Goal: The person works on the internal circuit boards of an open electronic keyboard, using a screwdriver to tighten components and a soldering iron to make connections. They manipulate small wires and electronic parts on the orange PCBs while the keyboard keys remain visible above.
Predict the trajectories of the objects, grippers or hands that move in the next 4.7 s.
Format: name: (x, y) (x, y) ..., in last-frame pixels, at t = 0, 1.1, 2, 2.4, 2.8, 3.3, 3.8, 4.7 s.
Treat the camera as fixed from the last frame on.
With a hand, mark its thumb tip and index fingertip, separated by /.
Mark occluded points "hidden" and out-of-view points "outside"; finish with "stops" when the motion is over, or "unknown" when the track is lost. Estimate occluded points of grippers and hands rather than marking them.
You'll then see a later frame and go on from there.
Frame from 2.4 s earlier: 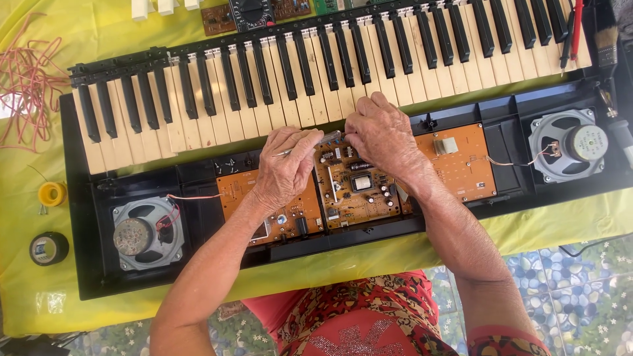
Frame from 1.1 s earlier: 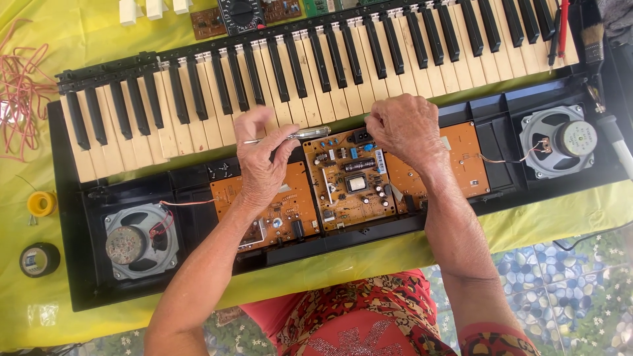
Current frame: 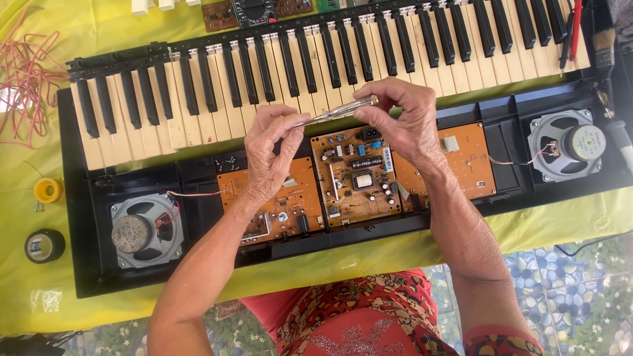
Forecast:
clear-handled screwdriver with brass cap: (334, 113) (319, 143) (328, 147) (326, 153) (327, 152) (324, 152) (329, 162) (335, 174)
left hand: (301, 131)/(309, 117) (320, 145)/(323, 142) (316, 147)/(328, 142) (317, 148)/(327, 141) (316, 151)/(328, 139) (316, 153)/(330, 140) (319, 154)/(330, 139) (323, 161)/(340, 146)
right hand: (355, 109)/(358, 97) (332, 137)/(342, 140) (341, 136)/(344, 136) (338, 134)/(344, 137) (334, 133)/(342, 138) (346, 133)/(346, 136) (351, 134)/(353, 131) (345, 129)/(354, 126)

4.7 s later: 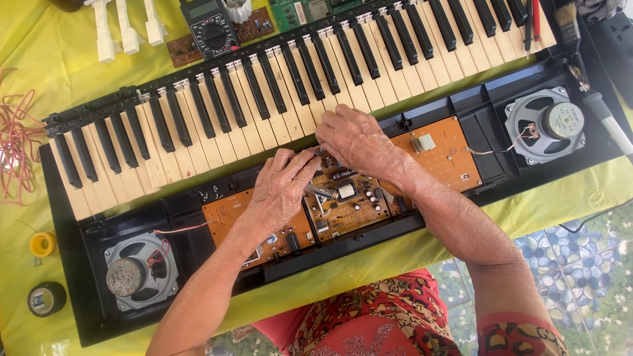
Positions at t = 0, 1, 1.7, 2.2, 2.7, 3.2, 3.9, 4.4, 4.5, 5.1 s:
right hand: (319, 144)/(328, 139) (357, 133)/(360, 133) (330, 149)/(335, 145) (332, 146)/(332, 144) (330, 146)/(332, 146) (313, 140)/(332, 147) (306, 148)/(335, 147) (303, 151)/(331, 148) stops

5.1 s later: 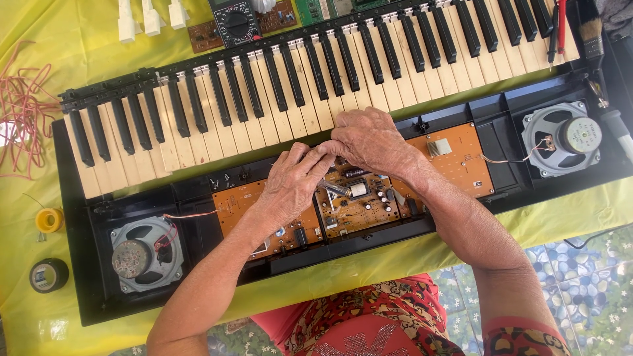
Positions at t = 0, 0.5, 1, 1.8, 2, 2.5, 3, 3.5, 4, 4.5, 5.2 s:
right hand: (319, 148)/(348, 146) (320, 153)/(346, 147) (319, 148)/(347, 145) (319, 153)/(339, 149) (318, 152)/(334, 147) (316, 153)/(336, 147) (323, 151)/(338, 148) (329, 149)/(339, 148) stops

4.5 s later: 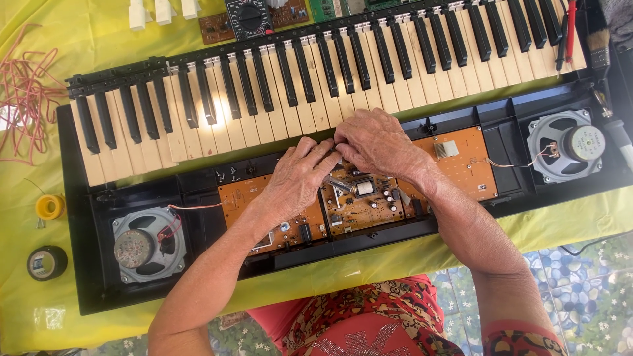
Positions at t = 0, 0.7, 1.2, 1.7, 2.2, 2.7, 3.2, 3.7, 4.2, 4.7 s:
clear-handled screwdriver with brass cap: (337, 183) (339, 184) (339, 183) (340, 184) (339, 184) (339, 184) (340, 180) (332, 183) (322, 160) (314, 218)
left hand: (320, 172)/(336, 158) (321, 172)/(335, 157) (321, 173)/(336, 157) (322, 171)/(336, 156) (322, 171)/(337, 157) (322, 169)/(334, 157) (325, 174)/(333, 156) (330, 171)/(323, 172) (319, 161)/(321, 160) (298, 234)/(294, 210)
right hand: (340, 147)/(346, 146) (341, 145)/(346, 146) (339, 145)/(346, 147) (340, 145)/(345, 145) (339, 145)/(345, 145) (341, 142)/(345, 145) (340, 141)/(339, 140) (325, 189)/(308, 185) (306, 166)/(303, 157) (306, 225)/(301, 219)

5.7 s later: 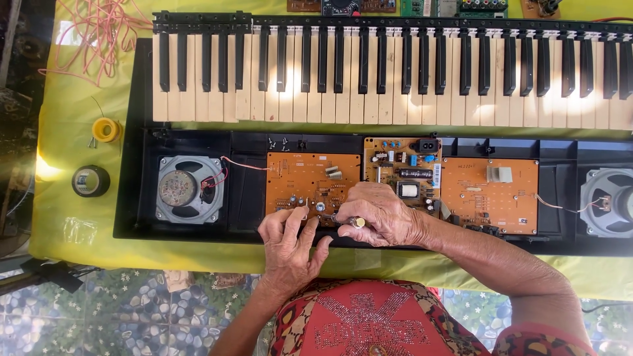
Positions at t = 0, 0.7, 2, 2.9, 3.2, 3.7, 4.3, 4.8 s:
clear-handled screwdriver with brass cap: (349, 221) (350, 220) (349, 219) (339, 218) (332, 217) hidden hidden hidden
right hand: (342, 232)/(340, 218) (341, 229)/(340, 218) (337, 228)/(334, 217) (325, 225)/(326, 214) (323, 225)/(319, 209) (316, 231)/(302, 222) (301, 233)/(287, 227) (305, 227)/(292, 223)

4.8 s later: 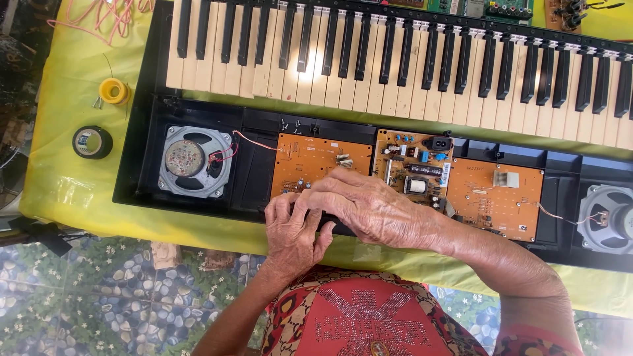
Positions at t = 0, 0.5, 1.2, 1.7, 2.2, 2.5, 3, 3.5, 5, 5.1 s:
clear-handled screwdriver with brass cap: hidden hidden (322, 194) (332, 196) (341, 197) (335, 204) (339, 201) (335, 198) (333, 187) (333, 186)
left hand: (331, 221)/(322, 204) (331, 222)/(322, 201) (326, 220)/(322, 201) (321, 217)/(325, 206) (339, 207)/(333, 202) (346, 211)/(334, 201) (340, 206)/(344, 190) (338, 206)/(338, 193) (336, 196)/(331, 196) (336, 197)/(330, 198)
right hand: (321, 208)/(307, 203) (314, 206)/(320, 204) (322, 197)/(314, 187) (320, 196)/(330, 191) (327, 213)/(327, 200) (325, 216)/(325, 208) (331, 218)/(323, 203) (325, 213)/(317, 199) (323, 196)/(322, 183) (323, 196)/(323, 183)

